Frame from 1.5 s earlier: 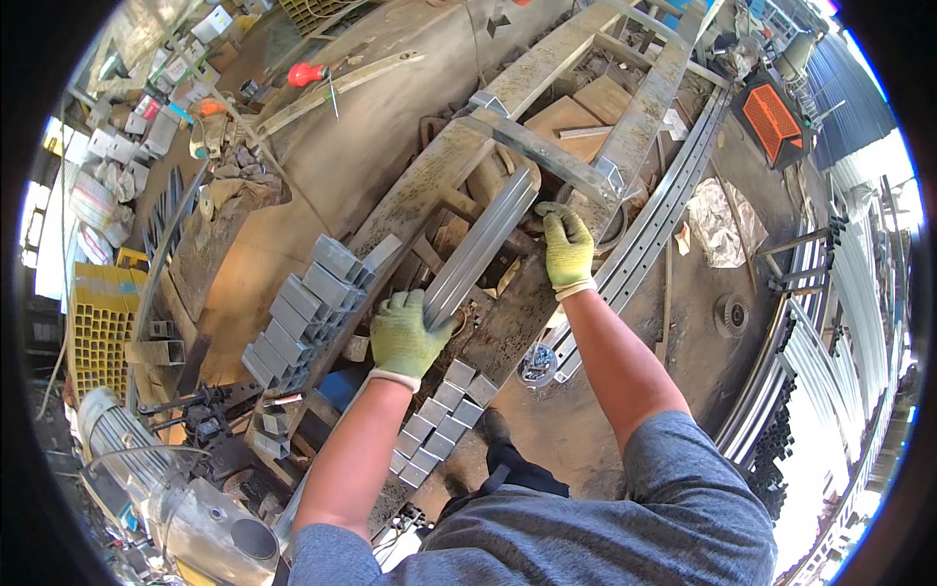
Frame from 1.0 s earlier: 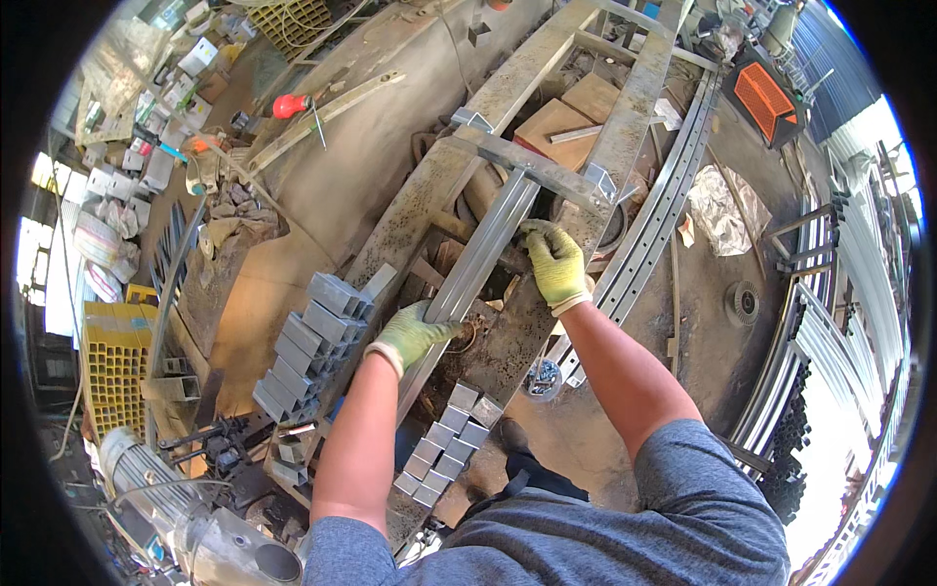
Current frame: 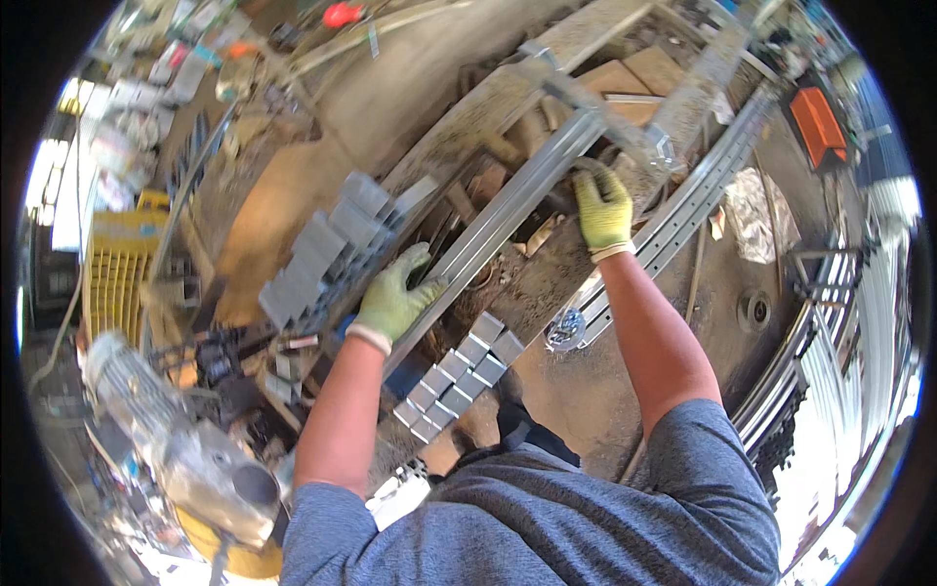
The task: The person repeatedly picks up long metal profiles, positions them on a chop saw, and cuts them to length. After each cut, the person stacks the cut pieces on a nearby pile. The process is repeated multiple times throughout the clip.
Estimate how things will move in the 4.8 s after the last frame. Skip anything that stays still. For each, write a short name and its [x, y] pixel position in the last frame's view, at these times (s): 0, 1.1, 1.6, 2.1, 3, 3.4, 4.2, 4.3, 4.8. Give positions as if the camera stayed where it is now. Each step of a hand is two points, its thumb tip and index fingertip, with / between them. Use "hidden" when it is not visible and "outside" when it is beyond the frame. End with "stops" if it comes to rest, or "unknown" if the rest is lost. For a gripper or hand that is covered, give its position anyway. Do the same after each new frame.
bundle of galvanized square tubes: [476, 246] [415, 283] [408, 272] [414, 268] [399, 284] stops
black vise handwheel: hidden hidden [392, 514] [379, 539] stops
left hand: [439, 281]/[422, 249] [371, 545]/[344, 540] [363, 527]/[367, 510] [358, 540]/[362, 532] [359, 538]/[366, 534] [357, 540]/[361, 534] [361, 531]/[357, 532] stops
right hand: [578, 176]/[576, 165] [343, 422]/[313, 405] [356, 418]/[320, 393] [356, 418]/[322, 391] [389, 431]/[367, 411] [389, 435]/[368, 419] [386, 452]/[364, 438] stops

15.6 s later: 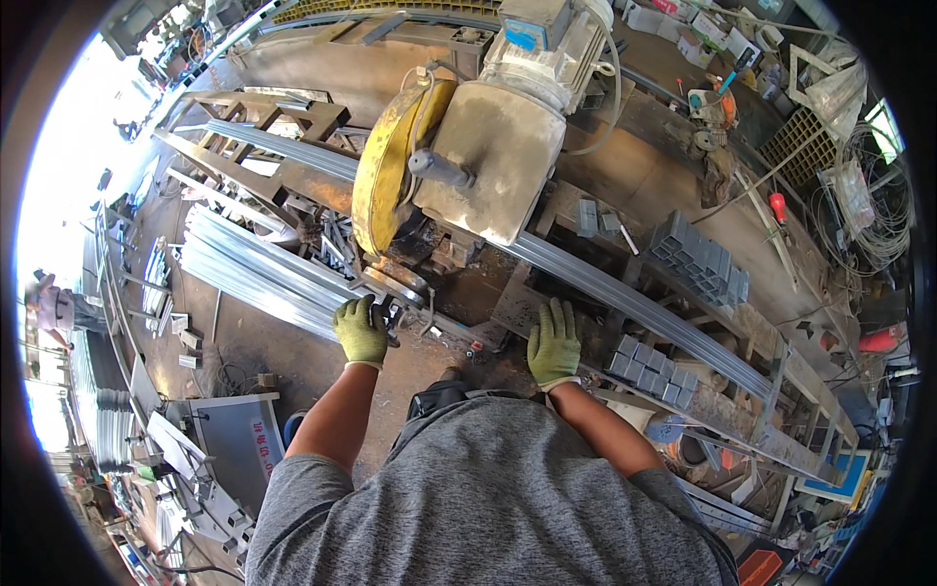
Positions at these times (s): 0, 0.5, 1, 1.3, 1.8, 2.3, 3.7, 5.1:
bundle of galvanized square tubes: [630, 302] [630, 302] [630, 302] [630, 302] [654, 320] [658, 323] outside outside
left hand: [376, 308]/[372, 296] [383, 311]/[371, 297] [340, 284]/[339, 289] [363, 318]/[363, 303] [547, 292]/[570, 245] [534, 277]/[554, 249] [598, 392]/[625, 422] [455, 544]/[470, 539]
right hand: [534, 329]/[544, 305] [537, 329]/[546, 304] [538, 329]/[546, 305] [542, 336]/[550, 314] [721, 354]/[715, 354] [726, 361]/[718, 355] outside outside

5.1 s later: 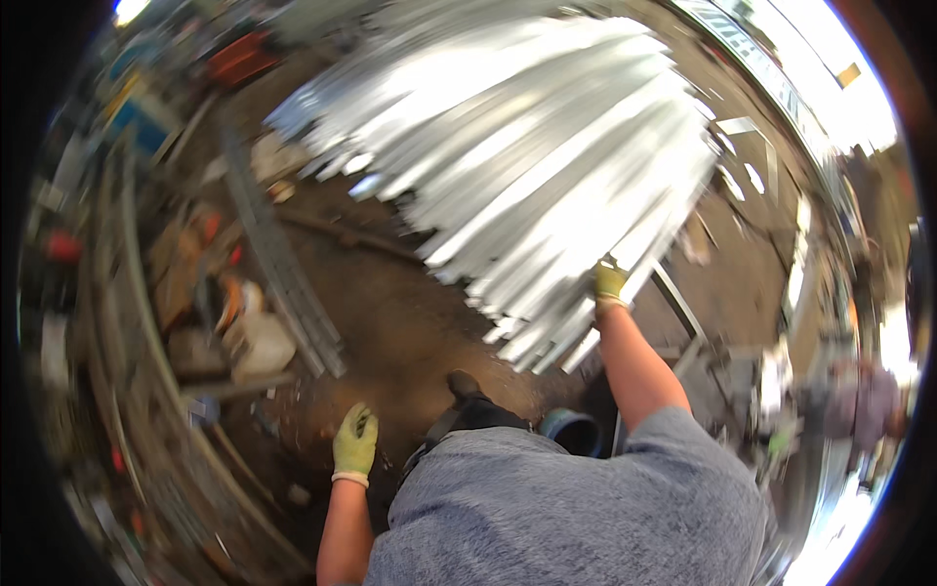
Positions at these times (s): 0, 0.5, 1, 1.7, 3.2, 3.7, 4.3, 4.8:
bundle of galvanized square tubes: outside outside outside outside [258, 569] [213, 511] [176, 451] [180, 442]
left hand: [377, 418]/[368, 405] outside outside outside [256, 535]/[248, 543] [228, 498]/[207, 499] [195, 452]/[176, 452] [185, 451]/[189, 449]
right hand: [596, 257]/[602, 256] [260, 242]/[248, 219] [284, 522]/[278, 522] [319, 544]/[314, 541] [247, 405]/[244, 401] [190, 399]/[175, 397] [195, 404]/[175, 402] [199, 406]/[176, 403]

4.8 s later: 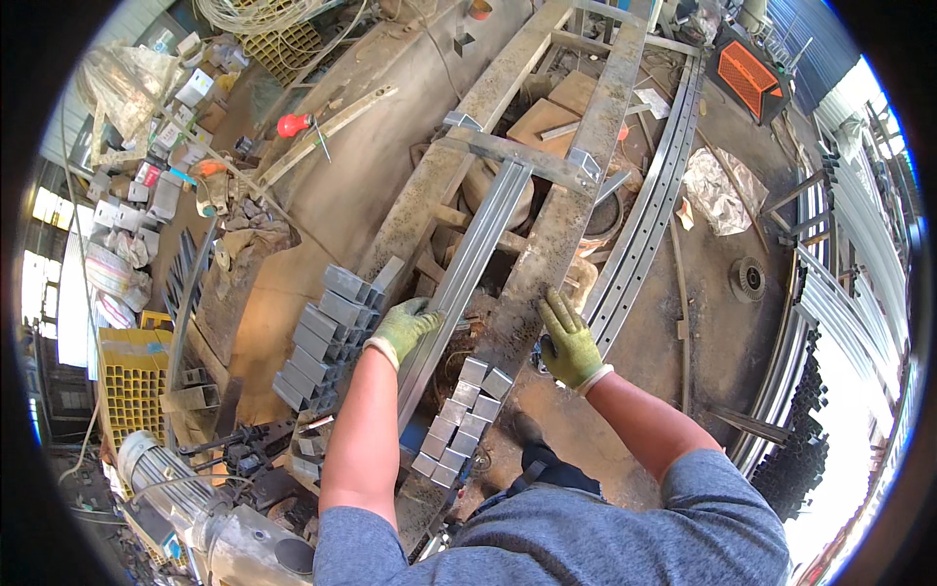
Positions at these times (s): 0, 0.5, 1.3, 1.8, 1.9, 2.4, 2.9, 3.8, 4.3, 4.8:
bundle of galvanized square tubes: [451, 296] [447, 305] [385, 434] [385, 434] [383, 435] [385, 428] [373, 451] [360, 444] [359, 446] [360, 454]
left hand: [444, 313]/[435, 299] [428, 385]/[390, 340] [400, 528]/[368, 517] outside outside outside/[425, 579] outside outside outside outside
right hand: [552, 340]/[540, 301] [552, 343]/[541, 301] [567, 301]/[549, 267] [399, 470]/[371, 451] [369, 502]/[341, 480] [367, 492]/[340, 470] [367, 486]/[337, 470] [371, 470]/[343, 450] [370, 470]/[341, 450] [365, 480]/[338, 461]

